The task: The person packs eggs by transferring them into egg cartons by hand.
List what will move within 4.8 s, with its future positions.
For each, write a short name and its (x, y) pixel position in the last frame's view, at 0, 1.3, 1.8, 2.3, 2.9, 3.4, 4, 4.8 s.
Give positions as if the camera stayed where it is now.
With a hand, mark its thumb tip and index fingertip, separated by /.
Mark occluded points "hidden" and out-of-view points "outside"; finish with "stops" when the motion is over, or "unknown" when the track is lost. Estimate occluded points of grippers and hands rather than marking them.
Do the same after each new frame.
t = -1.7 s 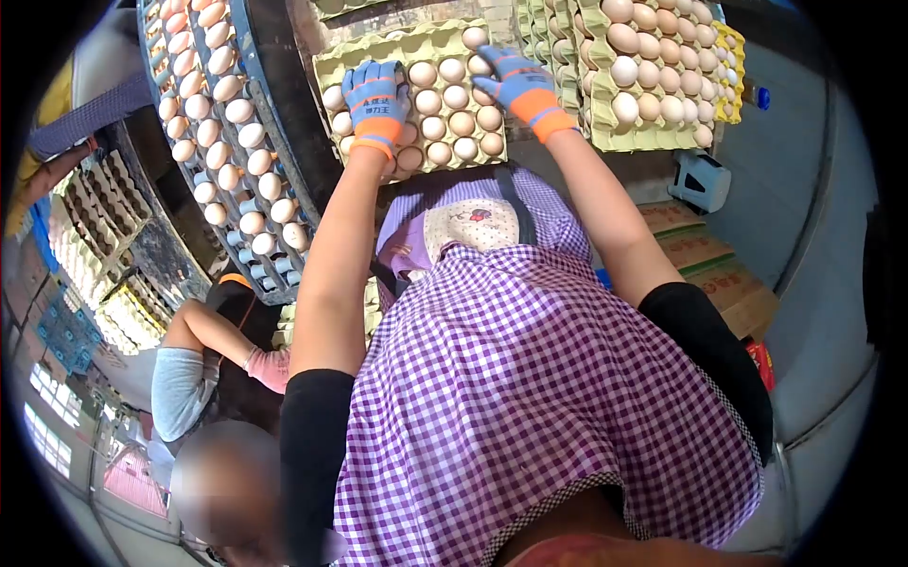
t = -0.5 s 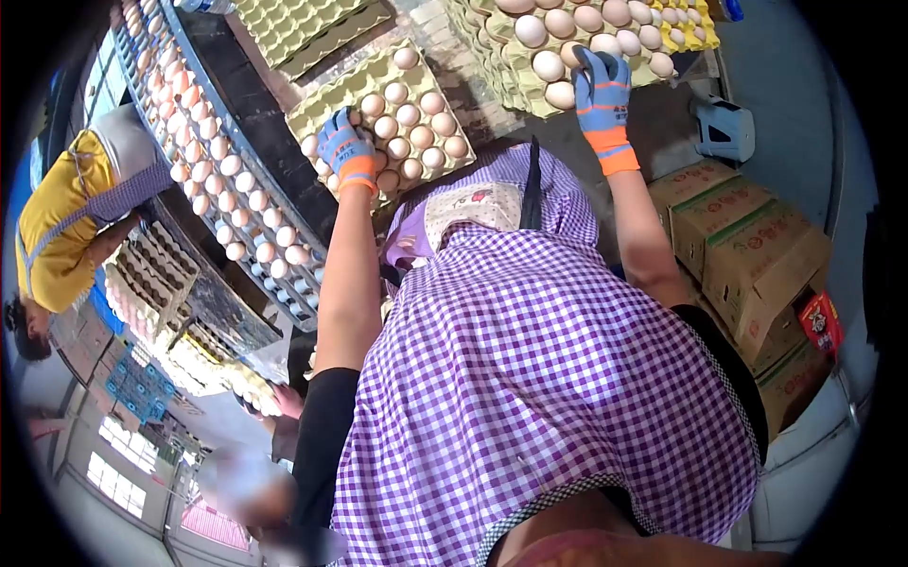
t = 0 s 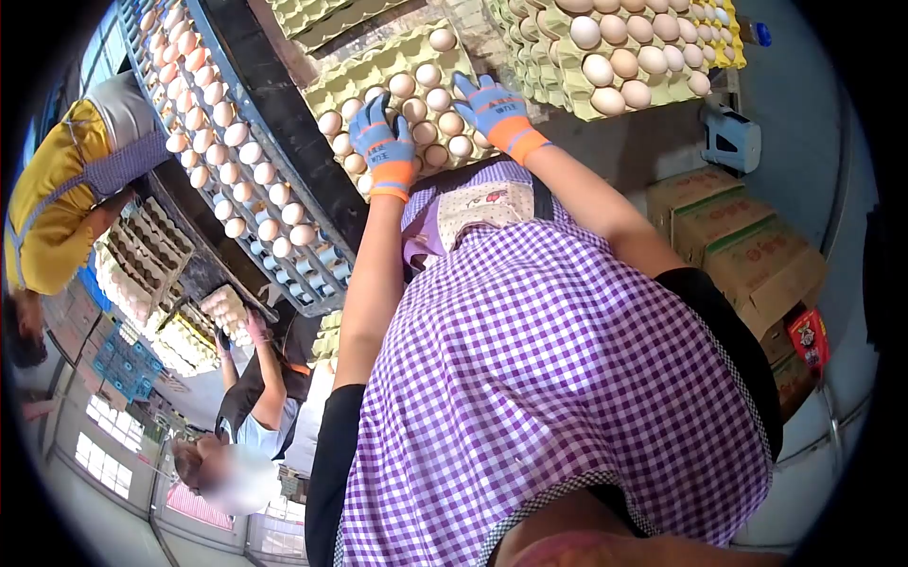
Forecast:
pale egg: (443, 40) (663, 74) hidden hidden hidden hidden hidden hidden
pale egg: (331, 123) (331, 123) (318, 139) (307, 155) (322, 140) (320, 177) (320, 220) hidden
light brown egg: (402, 85) (402, 85) (402, 85) (402, 85) (373, 99) (386, 96) (379, 118) hidden
left hand: (403, 117)/(386, 95) (433, 136)/(415, 101) (338, 141)/(316, 118) (298, 138)/(298, 131) (323, 148)/(319, 132) (350, 131)/(345, 131) (327, 224)/(313, 219) (285, 244)/(267, 246)
right hand: (458, 107)/(458, 81) (646, 80)/(662, 64) (444, 88)/(436, 54) (389, 98)/(375, 74) (360, 116)/(359, 89) (371, 107)/(372, 85) (371, 140)/(353, 122) (257, 250)/(241, 256)

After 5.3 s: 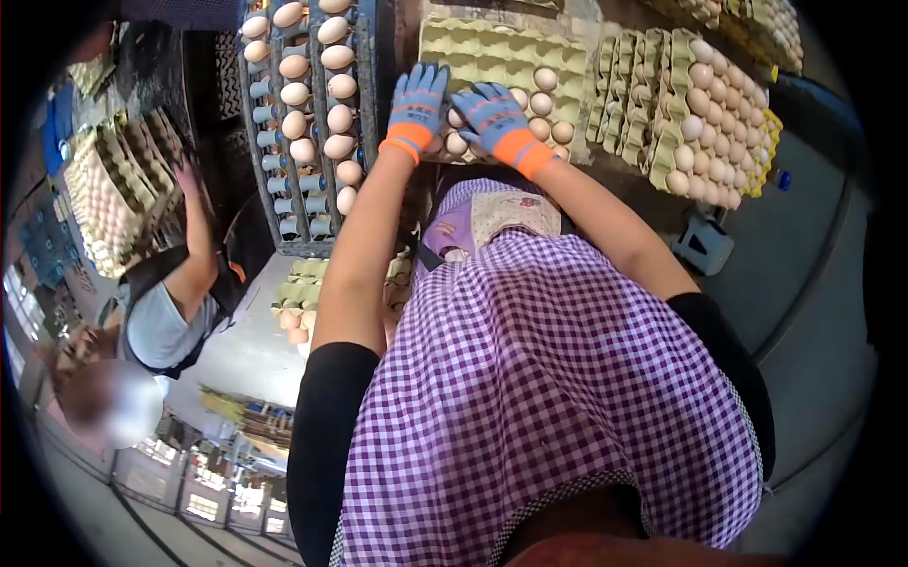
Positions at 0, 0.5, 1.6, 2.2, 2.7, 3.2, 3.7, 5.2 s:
cream egg: (545, 79) (545, 79) (545, 79) (545, 79) (547, 76) (581, 99) hidden hidden
pale egg: (457, 118) (411, 110) (254, 199) hidden hidden hidden hidden hidden
white egg: hidden hidden (438, 143) (438, 143) (431, 145) (423, 147) hidden (331, 184)
light brown egg: (451, 147) (451, 147) (451, 147) (451, 147) (451, 147) (451, 147) (458, 146) (327, 219)
pale egg: (541, 103) (541, 103) (541, 103) (541, 103) (541, 103) (541, 103) (537, 105) (345, 164)
left hand: (441, 104)/(444, 71) (410, 95)/(413, 88) (269, 191)/(251, 190) (300, 140)/(256, 127) (444, 156)/(451, 122) (417, 150)/(419, 130) (452, 161)/(460, 134) (339, 205)/(316, 198)
right hand: (463, 126)/(457, 99) (497, 118)/(498, 100) (266, 172)/(235, 160) (266, 131)/(249, 109) (545, 85)/(552, 66) (578, 77)/(565, 78) (541, 108)/(545, 97) (363, 169)/(325, 150)

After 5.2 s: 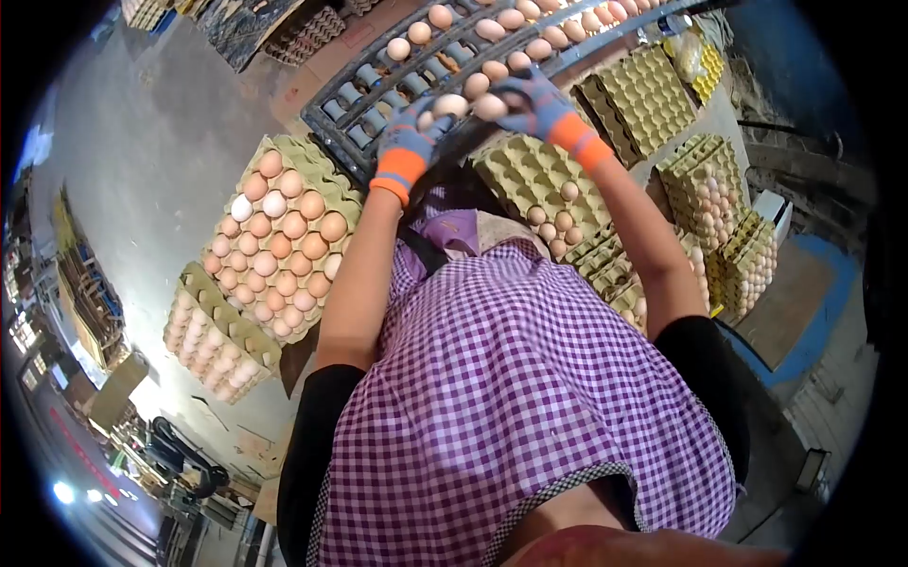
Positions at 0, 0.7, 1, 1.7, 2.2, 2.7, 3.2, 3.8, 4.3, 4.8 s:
green pulp egg tray: (546, 184) (546, 184) (546, 184) (546, 184) (546, 184) (546, 184) (546, 184) (546, 184) (555, 184) (634, 110)
light brown egg: (536, 215) (536, 215) (536, 219) (535, 228) (534, 235) (513, 220) hidden hidden hidden hidden
cream egg: (548, 231) (548, 231) (548, 231) (548, 231) (556, 227) (524, 199) (430, 119) (454, 122) hidden hidden
light brown egg: (573, 235) (573, 235) (572, 234) (571, 232) (592, 246) (574, 255) hidden hidden hidden hidden
left hand: (450, 122)/(431, 101) (458, 126)/(452, 82) (534, 219)/(558, 206) (543, 232)/(555, 217) (552, 234)/(557, 220) (526, 194)/(526, 194) (437, 138)/(427, 99) (528, 164)/(529, 132) (526, 149)/(514, 135) (611, 101)/(601, 65)
right hand: (501, 122)/(496, 85) (568, 98)/(582, 84) (568, 226)/(583, 208) (574, 243)/(585, 228) (595, 252)/(597, 237) (562, 250)/(570, 235) (466, 108)/(446, 96) (577, 207)/(591, 191) (573, 238)/(584, 244) (651, 167)/(655, 164)

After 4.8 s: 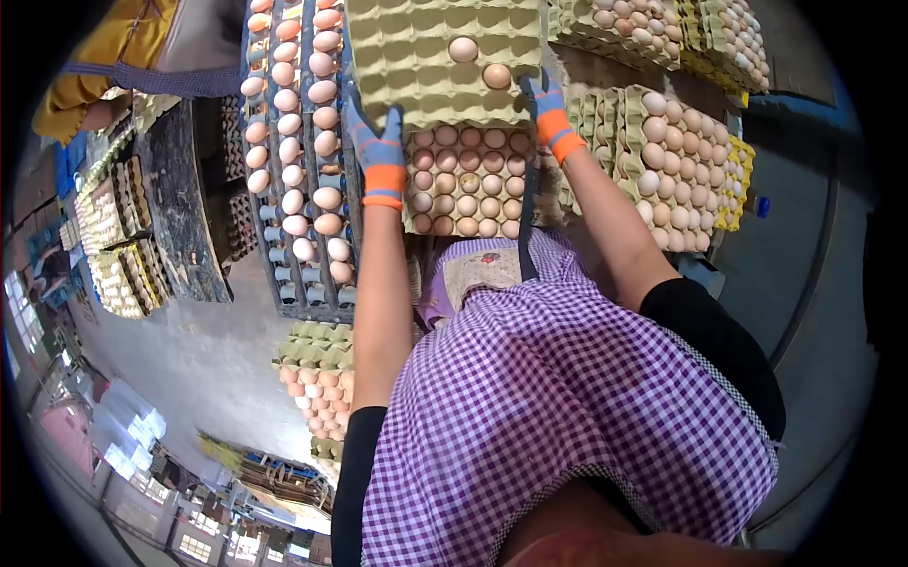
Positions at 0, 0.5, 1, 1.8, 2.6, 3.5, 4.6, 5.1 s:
green pulp egg tray: (445, 54) (476, 50) hidden hidden hidden hidden (475, 5) (475, 5)
pale egg: hidden (473, 115) (473, 115) (452, 125) hidden hidden hidden hidden
left hand: (395, 109)/(355, 92) (411, 188)/(393, 167) (442, 106)/(429, 78) (462, 133)/(451, 116) (469, 151)/(467, 135) (483, 160)/(485, 148) (278, 235)/(254, 234) (328, 226)/(301, 214)
right hand: (523, 74)/(527, 63) (539, 33)/(533, 19) (494, 132)/(494, 102) (496, 128)/(497, 103) (498, 149)/(503, 132) (519, 153)/(517, 131) (262, 201)/(246, 187) (341, 106)/(338, 84)

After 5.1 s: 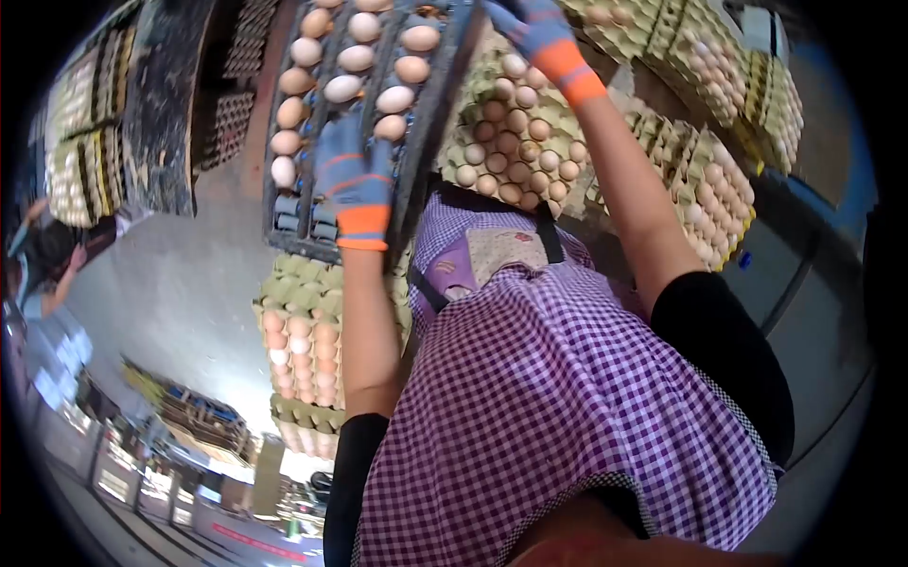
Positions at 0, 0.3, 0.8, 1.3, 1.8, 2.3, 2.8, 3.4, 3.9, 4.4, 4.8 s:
white egg: (514, 65) (514, 65) (514, 65) (514, 65) (514, 65) (514, 65) (514, 65) (514, 65) (513, 67) (513, 68) (550, 138)
cream egg: (535, 77) (535, 77) (535, 77) (532, 77) (541, 110) hidden hidden hidden hidden hidden hidden
brown egg: hidden hidden hidden hidden (477, 142) (454, 184) (325, 167) (329, 159) hidden hidden hidden
pale egg: (507, 90) (507, 90) (505, 89) (488, 130) (469, 176) hidden hidden (327, 188) hidden hidden hidden
left hand: (388, 146)/(359, 120) (518, 96)/(498, 59) (506, 93)/(495, 77) (510, 113)/(477, 91) (483, 150)/(478, 133) (469, 187)/(455, 172) (343, 174)/(308, 153) (490, 158)/(482, 135) (522, 83)/(526, 55) (515, 84)/(519, 61) (555, 153)/(555, 133)
right hand: (482, 17)/outside (538, 109)/(545, 87) (526, 108)/(535, 88) (536, 90)/(539, 60) (544, 111)/(536, 95) (524, 132)/(513, 108) (355, 135)/(322, 121) (525, 134)/(532, 109) (531, 159)/(532, 148) (554, 172)/(559, 158) (595, 160)/(585, 136)

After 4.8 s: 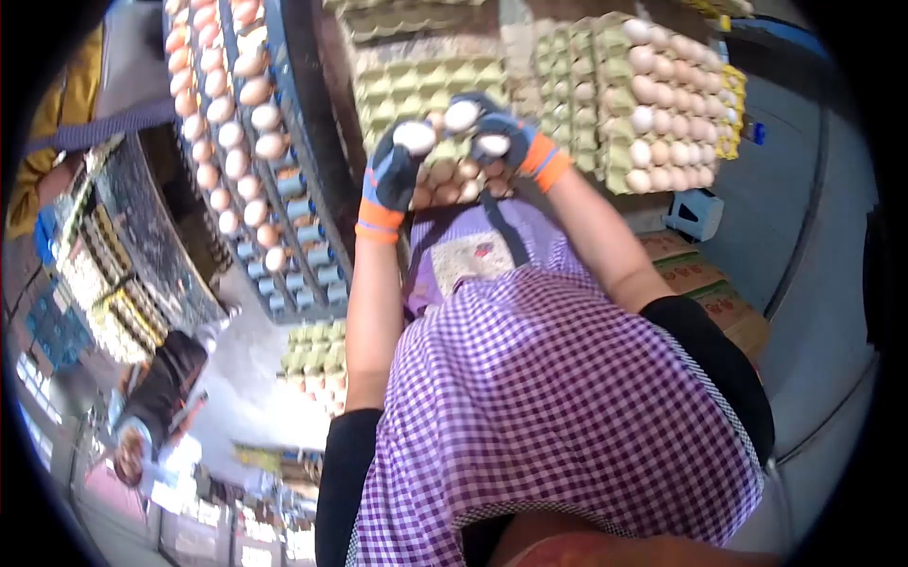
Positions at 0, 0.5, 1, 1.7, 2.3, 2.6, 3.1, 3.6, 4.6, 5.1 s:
white egg: (461, 115) outside hidden hidden hidden hidden hidden hidden hidden hidden
light brown egg: hidden hidden hidden hidden hidden hidden (468, 95) (446, 21) hidden hidden
light brown egg: hidden hidden hidden hidden hidden hidden (417, 183) (405, 37) hidden hidden
left hand: (420, 153)/(417, 129) (455, 70)/(445, 41) (403, 220)/(385, 204) (399, 189)/(379, 168) (398, 195)/(382, 181) (415, 211)/(400, 194) (417, 195)/(406, 170) (397, 43)/(394, 19) (438, 137)/(441, 106) (417, 164)/(409, 156)
right hand: (472, 129)/(454, 109) outside outside outside (424, 164)/(400, 157) (417, 158)/(401, 146) (477, 73)/(453, 82) outside/(428, 4) (485, 139)/(483, 113) (503, 110)/(492, 106)

